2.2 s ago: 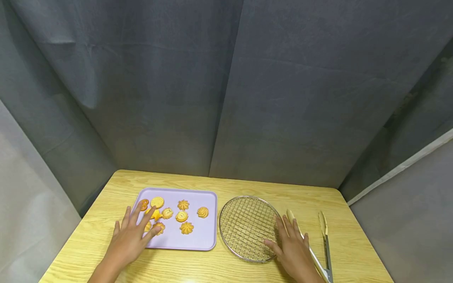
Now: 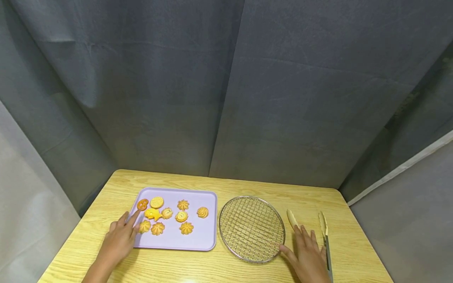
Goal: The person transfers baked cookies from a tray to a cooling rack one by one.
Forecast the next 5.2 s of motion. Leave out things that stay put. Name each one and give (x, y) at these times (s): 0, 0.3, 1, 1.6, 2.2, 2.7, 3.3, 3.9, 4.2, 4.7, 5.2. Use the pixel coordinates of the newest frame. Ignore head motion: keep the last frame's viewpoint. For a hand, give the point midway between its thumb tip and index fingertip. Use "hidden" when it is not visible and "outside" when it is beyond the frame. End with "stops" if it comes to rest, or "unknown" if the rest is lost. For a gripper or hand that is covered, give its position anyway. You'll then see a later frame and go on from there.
metal tongs with cream tips: (316, 247) (316, 247) (316, 247) (316, 247) (317, 247) (317, 246) (318, 244) (309, 244) (304, 243) (296, 242) (287, 240)
left hand: (149, 215) (144, 217) (141, 222) stops
right hand: (292, 232) (296, 233) (305, 237) (317, 243) (323, 249) (327, 250) (324, 246) (316, 244) (309, 243) (301, 242) (293, 240)

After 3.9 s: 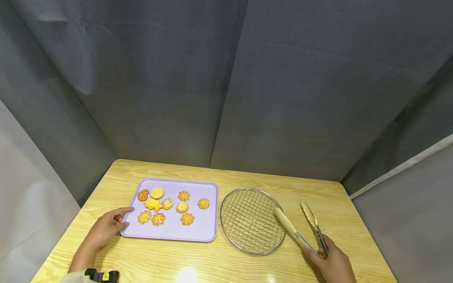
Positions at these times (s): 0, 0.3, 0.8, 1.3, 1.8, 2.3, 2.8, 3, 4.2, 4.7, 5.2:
metal tongs with cream tips: (311, 237) (305, 236) (297, 236) (289, 233) (280, 232) (270, 230) (262, 229) (259, 228) (240, 222) (237, 219) (232, 219)
right hand: (318, 238) (310, 237) (302, 235) (294, 234) (284, 232) (276, 229) (270, 228) (266, 227) (249, 219) (244, 216) (239, 216)

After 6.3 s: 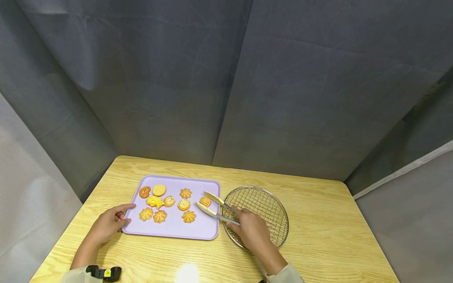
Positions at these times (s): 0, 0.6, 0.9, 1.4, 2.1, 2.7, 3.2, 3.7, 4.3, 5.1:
metal tongs with cream tips: (228, 215) (228, 215) (232, 213) (237, 211) (247, 211) (255, 213) (259, 217) (261, 217) (258, 217) (251, 215)
round swirl cookie: (205, 201) (206, 201) (210, 200) (216, 196) (225, 194) (234, 195) (238, 198) stops
right hand: (236, 212) (235, 213) (239, 211) (246, 210) (255, 210) (262, 212) (266, 215) (267, 217) (266, 215) (258, 213)

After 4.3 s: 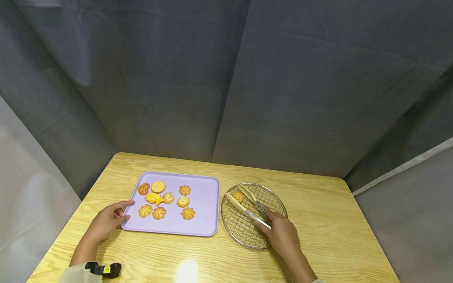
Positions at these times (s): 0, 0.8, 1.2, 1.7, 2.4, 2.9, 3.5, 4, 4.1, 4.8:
metal tongs with cream tips: (258, 214) (250, 211) (245, 212) (236, 212) (226, 216) (218, 219) (216, 222) (215, 225) (216, 224) (219, 223)
ridged flower-shaped cookie: (188, 213) (188, 213) (188, 213) (188, 213) (188, 213) (188, 213) (188, 213) (190, 212) (192, 210) (195, 207)
right hand: (265, 212) (258, 210) (252, 209) (245, 211) (234, 214) (227, 218) (225, 221) (224, 222) (225, 222) (228, 220)

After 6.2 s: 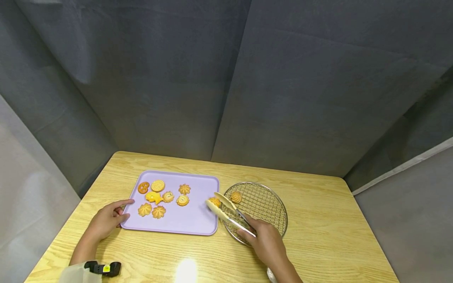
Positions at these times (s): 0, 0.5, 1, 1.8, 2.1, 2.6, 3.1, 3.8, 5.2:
metal tongs with cream tips: (240, 220) (249, 224) (256, 227) (259, 229) (259, 229) (255, 228) (249, 225) (237, 222) (222, 219)
ridged flower-shaped cookie: (215, 202) (225, 203) (231, 206) stops
right hand: (248, 219) (256, 222) (263, 225) (265, 228) (265, 228) (262, 227) (256, 224) (246, 220) (229, 217)

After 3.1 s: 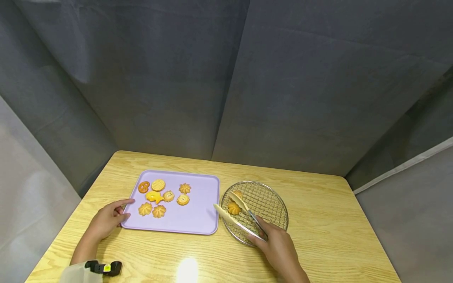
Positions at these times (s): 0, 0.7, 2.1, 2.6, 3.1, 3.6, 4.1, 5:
metal tongs with cream tips: (250, 224) (237, 222) (222, 218) (216, 218) (212, 216) (211, 215) (210, 214) (207, 212)
right hand: (257, 223) (246, 219) (229, 216) (224, 215) (220, 214) (218, 212) stops

